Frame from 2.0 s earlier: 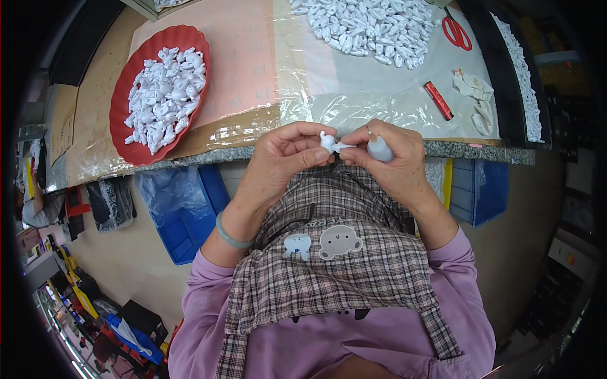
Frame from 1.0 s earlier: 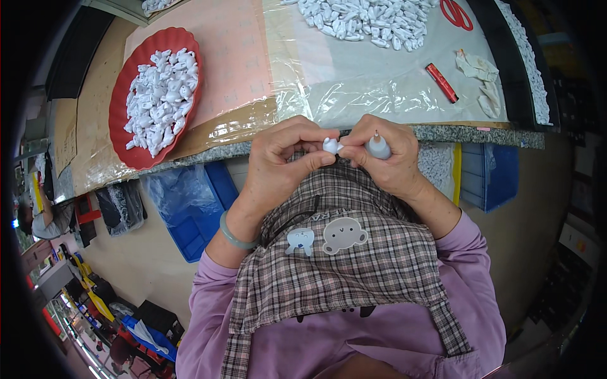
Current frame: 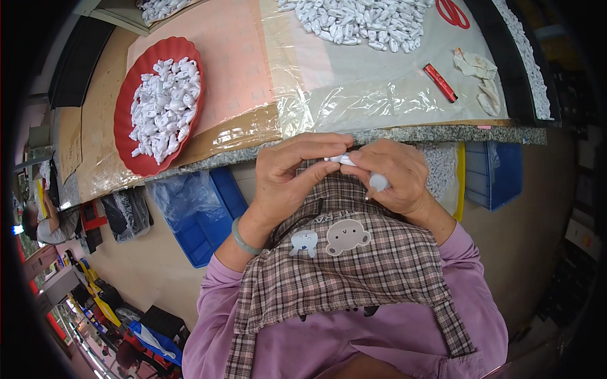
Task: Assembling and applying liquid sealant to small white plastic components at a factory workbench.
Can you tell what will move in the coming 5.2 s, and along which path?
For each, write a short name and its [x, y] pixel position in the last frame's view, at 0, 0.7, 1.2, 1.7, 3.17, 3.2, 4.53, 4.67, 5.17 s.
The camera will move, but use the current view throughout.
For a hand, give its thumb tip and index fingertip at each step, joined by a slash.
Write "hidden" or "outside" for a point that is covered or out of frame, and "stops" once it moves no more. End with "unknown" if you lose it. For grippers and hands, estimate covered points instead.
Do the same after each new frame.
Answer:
translucent glue bottle: [377, 183] [382, 153] [383, 149] [392, 152] [436, 110] [436, 111] [427, 141] stops
round white plastic socket piece: [335, 159] [301, 129] hidden hidden hidden hidden hidden hidden hidden
tapered white plastic piece: [347, 161] [316, 128] hidden hidden hidden hidden hidden hidden hidden
round white plastic socket piece: hidden hidden hidden hidden [343, 121] [343, 123] [348, 138] stops
left hand: [335, 167]/[341, 148] [294, 133]/[293, 112] [203, 59]/[195, 36] outside [334, 125]/[352, 109] [335, 125]/[351, 109] [338, 136]/[355, 123] [339, 138]/[356, 125] [340, 142]/[353, 129]
right hand: [344, 170]/[356, 157] [347, 149]/[352, 128] [356, 142]/[359, 131] [365, 149]/[374, 137] [427, 113]/[435, 90] [428, 114]/[435, 90] [431, 147]/[432, 102] [427, 144]/[429, 104] [427, 144]/[430, 110]

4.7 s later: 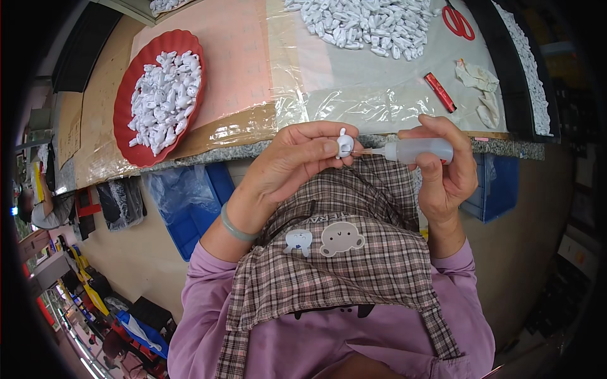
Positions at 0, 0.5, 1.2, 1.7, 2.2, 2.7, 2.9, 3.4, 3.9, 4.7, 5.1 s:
translucent glue bottle: [420, 152] [422, 151] [420, 157] [419, 158] [417, 161] [414, 161] [412, 162] [432, 111] [421, 71] [381, 60] [401, 85]
round white plastic socket piece: [344, 144] [345, 148] [344, 146] [342, 146] [341, 144] [338, 143] [335, 140] [328, 138] [324, 138] [316, 136] [314, 130]
left hand: [334, 142]/[353, 131] [335, 147]/[349, 134] [334, 145]/[349, 132] [334, 145]/[345, 134] [333, 144]/[343, 132] [330, 145]/[340, 132] [328, 140]/[338, 127] [321, 137]/[332, 125] [315, 139]/[330, 123] [307, 137]/[323, 120] [303, 133]/[320, 117]
right hand: [421, 154]/[426, 114] [421, 154]/[427, 120] [415, 165]/[428, 126] [416, 168]/[432, 125] [411, 175]/[430, 132] [407, 173]/[427, 133] [405, 172]/[422, 132] [417, 118]/[434, 91] [402, 70]/[407, 62] [380, 63]/[372, 51] [371, 88]/[364, 87]

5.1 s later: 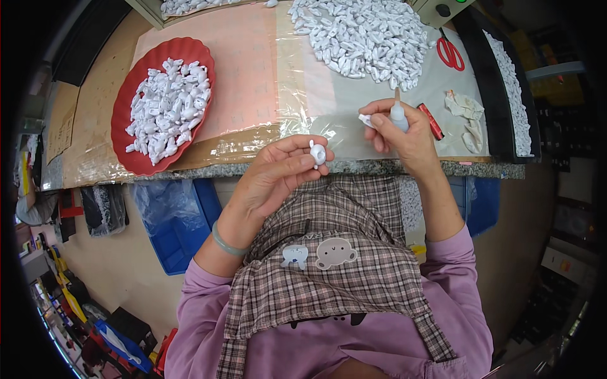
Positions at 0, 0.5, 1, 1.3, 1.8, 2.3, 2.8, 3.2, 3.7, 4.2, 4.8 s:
translucent glue bottle: [398, 116] [377, 164] [376, 182] [378, 193] [377, 195] [375, 200] [377, 208] [377, 202] [384, 175] [380, 173] [395, 148]
round white plastic socket piece: [318, 153] [327, 161] [336, 172] [338, 180] [339, 180] [338, 177] [340, 180] [338, 177] [338, 173] [338, 168] hidden
tapered white plastic piece: [367, 120] [340, 165] [345, 174] [346, 182] [347, 182] [349, 186] [349, 185] [348, 181] [347, 175] [347, 171] hidden
left hand: [309, 156]/[323, 141] [323, 168]/[330, 149] [334, 182]/[338, 161] [336, 188]/[344, 168] [335, 190]/[343, 170] [336, 186]/[342, 167] [337, 189]/[344, 175] [337, 186]/[344, 170] [335, 181]/[341, 162] [335, 177]/[338, 159] [203, 103]/[204, 78]
right hand: [371, 117]/[365, 116] [346, 163]/[347, 157] [345, 174]/[350, 170] [344, 184]/[354, 178] [343, 185]/[353, 176] [338, 196]/[354, 177] [342, 192]/[357, 186] [341, 188]/[356, 181] [354, 172]/[354, 169] [353, 165]/[353, 163] [377, 151]/[377, 126]

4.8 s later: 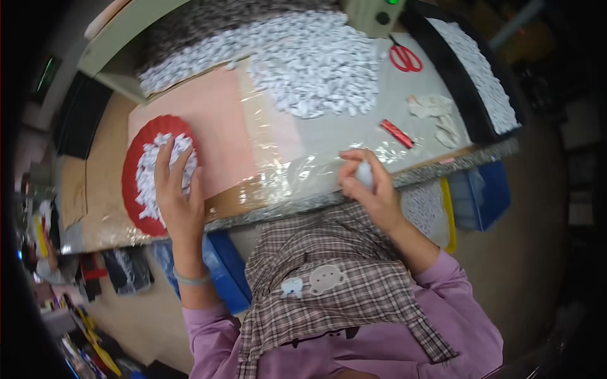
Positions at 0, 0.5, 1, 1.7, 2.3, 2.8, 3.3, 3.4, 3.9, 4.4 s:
translucent glue bottle: [364, 174] [430, 130] [428, 82] stops
pink paper slip: [447, 160] [447, 160] [448, 162] [449, 165] [452, 167] [450, 170] [453, 179] [456, 179] [403, 235] [405, 230]
left hand: [198, 169]/[194, 149] [335, 189]/[345, 173] [356, 193]/[365, 176] [371, 185]/[380, 164] [383, 178]/[394, 172] [382, 176]/[392, 170] [377, 178]/[393, 170] [376, 179]/[393, 172] [351, 236]/[364, 232] [314, 255]/[317, 245]
right hand: [350, 180]/[346, 157] [416, 135]/[419, 121] [418, 87]/[424, 80] [465, 170]/[464, 163] [464, 186]/[458, 172] [461, 193]/[457, 176] [463, 193]/[465, 185] [463, 197]/[467, 191] [409, 234]/[410, 229] [399, 232]/[397, 228]

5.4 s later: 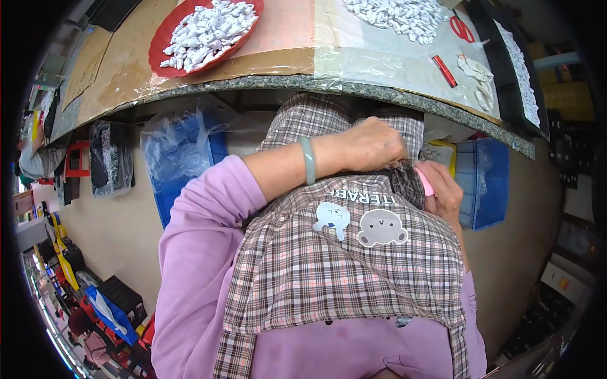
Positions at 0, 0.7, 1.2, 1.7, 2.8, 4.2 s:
translucent glue bottle: [477, 46] hidden hidden hidden hidden [452, 80]
pink paper slip: [425, 182] [345, 178] hidden hidden hidden hidden
left hand: [396, 163]/[394, 156] [342, 151]/[341, 146] [356, 148]/[354, 145] [337, 163]/[339, 158] outside [380, 62]/[391, 59]
right hand: [423, 177]/[417, 164] [352, 186]/[338, 174] [330, 163]/[325, 160] [369, 185]/[359, 177] [466, 85]/[462, 73] [449, 76]/[453, 60]

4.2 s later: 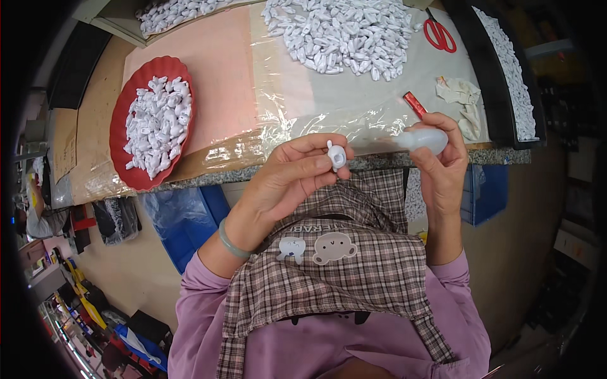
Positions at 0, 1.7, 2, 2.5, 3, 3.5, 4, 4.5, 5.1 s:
translucent glue bottle: [422, 140] [404, 173] [404, 177] [396, 185] [402, 177] [396, 117] [353, 83] [335, 88] [358, 150]
round white plastic socket piece: [336, 156] [336, 171] [335, 173] [329, 171] [325, 163] [315, 164] [305, 165] [292, 158] [301, 159]
tapered white plastic piece: hidden hidden hidden hidden hidden hidden [326, 87] [323, 92] [322, 156]
left hand: [326, 156]/[341, 138] [322, 167]/[338, 158] [324, 173]/[338, 160] [321, 170]/[332, 160] [318, 164]/[327, 152] [308, 165]/[317, 153] [299, 166]/[308, 155] [282, 161]/[296, 145] [293, 160]/[304, 144]
right hand: [415, 148]/[424, 113] [412, 182]/[419, 131] [403, 189]/[416, 144] [393, 200]/[413, 154] [400, 187]/[418, 144] [380, 119]/[387, 102] [342, 84]/[343, 72] [331, 92]/[330, 80] [327, 156]/[324, 147]

